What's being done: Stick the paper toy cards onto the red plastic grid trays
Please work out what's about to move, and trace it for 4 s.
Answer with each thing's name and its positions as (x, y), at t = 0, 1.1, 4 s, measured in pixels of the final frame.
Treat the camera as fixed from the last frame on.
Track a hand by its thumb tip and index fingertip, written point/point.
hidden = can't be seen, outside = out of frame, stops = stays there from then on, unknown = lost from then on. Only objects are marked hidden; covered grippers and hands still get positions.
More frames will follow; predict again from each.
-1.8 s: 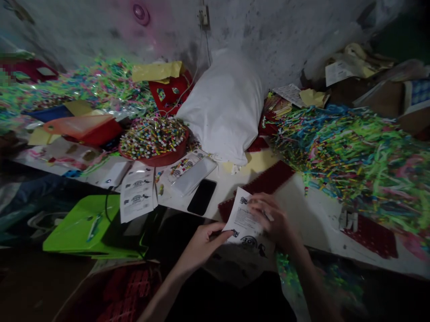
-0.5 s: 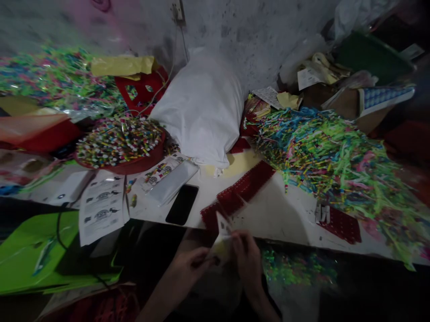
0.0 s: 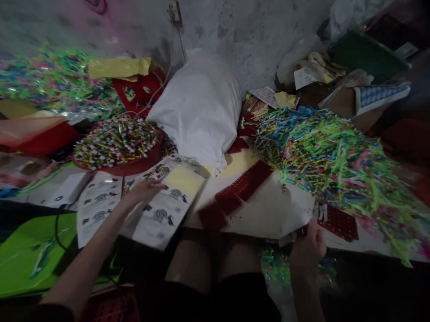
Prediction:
white printed sticker card: (296, 210) (207, 237) (213, 219)
right hand: (311, 221)/(305, 222) (224, 240)/(225, 244) unknown

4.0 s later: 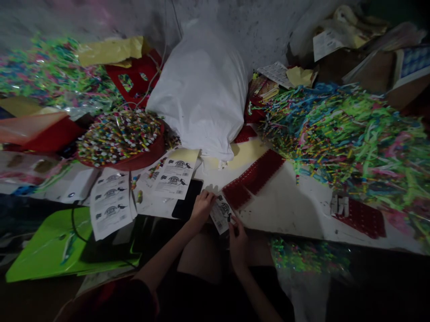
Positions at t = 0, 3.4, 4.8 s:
red plastic grid tray: (221, 211) (203, 240) (204, 244)

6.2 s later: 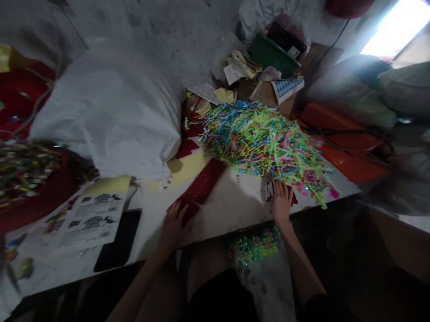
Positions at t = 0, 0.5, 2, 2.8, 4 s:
yellow-backed sticker sheet: (91, 220) (91, 220) (91, 220) (75, 233) (129, 272)
white printed sticker card: (101, 200) (101, 200) (101, 200) (81, 209) (149, 261)
red plastic grid tray: (183, 209) (174, 224) (188, 217) (184, 229) (184, 229)
red plastic grid tray: (198, 191) (198, 191) (199, 193) (193, 205) (193, 205)
red plastic grid tray: (208, 177) (208, 177) (204, 182) (202, 187) (207, 187)
red plastic grid tray: (216, 166) (216, 166) (208, 174) (208, 170) (208, 170)
left hand: (192, 218)/(188, 206) (182, 235)/(174, 220) (193, 234)/(189, 215) (121, 204)/(109, 197) (102, 267)/(122, 270)
right hand: (275, 194)/(276, 182) (241, 206)/(241, 195) (203, 188)/(206, 179) (205, 193)/(205, 183) (120, 265)/(99, 268)

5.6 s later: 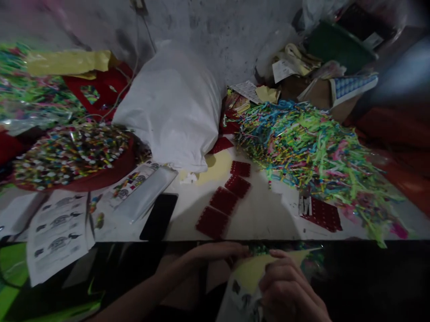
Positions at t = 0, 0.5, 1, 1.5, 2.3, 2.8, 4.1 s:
yellow-backed sticker sheet: (252, 286) (215, 222) (193, 175) (187, 183) stops
white printed sticker card: hidden hidden hidden (214, 244) (212, 222) stops
left hand: (251, 256)/(250, 269) (217, 192)/(219, 191) (195, 172)/(193, 169) (214, 254)/(211, 259) (199, 214)/(199, 215) stops

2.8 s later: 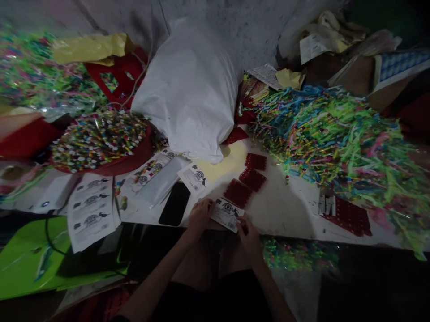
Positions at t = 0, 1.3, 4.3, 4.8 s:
white printed sticker card: (226, 213) (226, 215) (214, 266) (215, 265)
red plastic grid tray: hidden (226, 217) (215, 248) (216, 248)
right hand: (238, 223)/(236, 219) (236, 227)/(237, 221) (230, 236)/(226, 238) (234, 232)/(231, 247)

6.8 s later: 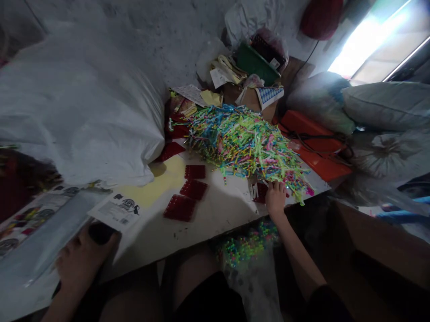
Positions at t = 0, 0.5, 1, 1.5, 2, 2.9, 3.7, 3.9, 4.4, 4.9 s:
yellow-backed sticker sheet: (126, 205) (126, 205) (126, 205) (126, 205) (126, 205) (132, 203) (120, 253) (120, 257) (162, 235) (164, 235)
red plastic grid tray: (181, 207) (181, 207) (181, 211) (171, 232) (155, 233) (147, 239) stops
red plastic grid tray: (194, 189) (194, 189) (192, 191) (182, 212) (161, 225) (96, 241) stops
red plastic grid tray: (196, 172) (196, 172) (194, 173) (199, 194) (192, 209) (170, 217) stops
left hand: (118, 232)/(87, 225) (115, 234)/(86, 230) (188, 222)/(187, 208) (179, 252)/(182, 228) (157, 235)/(154, 218) (120, 198)/(123, 201) (101, 251)/(115, 249) (102, 256)/(118, 249) (107, 253)/(118, 272) (119, 250)/(129, 266)
right hand: (270, 188)/(269, 184) (239, 192)/(243, 183) (193, 181)/(197, 173) (194, 197)/(201, 193) (195, 210)/(202, 203) (177, 231)/(174, 221) (114, 246)/(109, 244) (114, 248)/(111, 250) (104, 278)/(83, 280) (125, 268)/(110, 270)

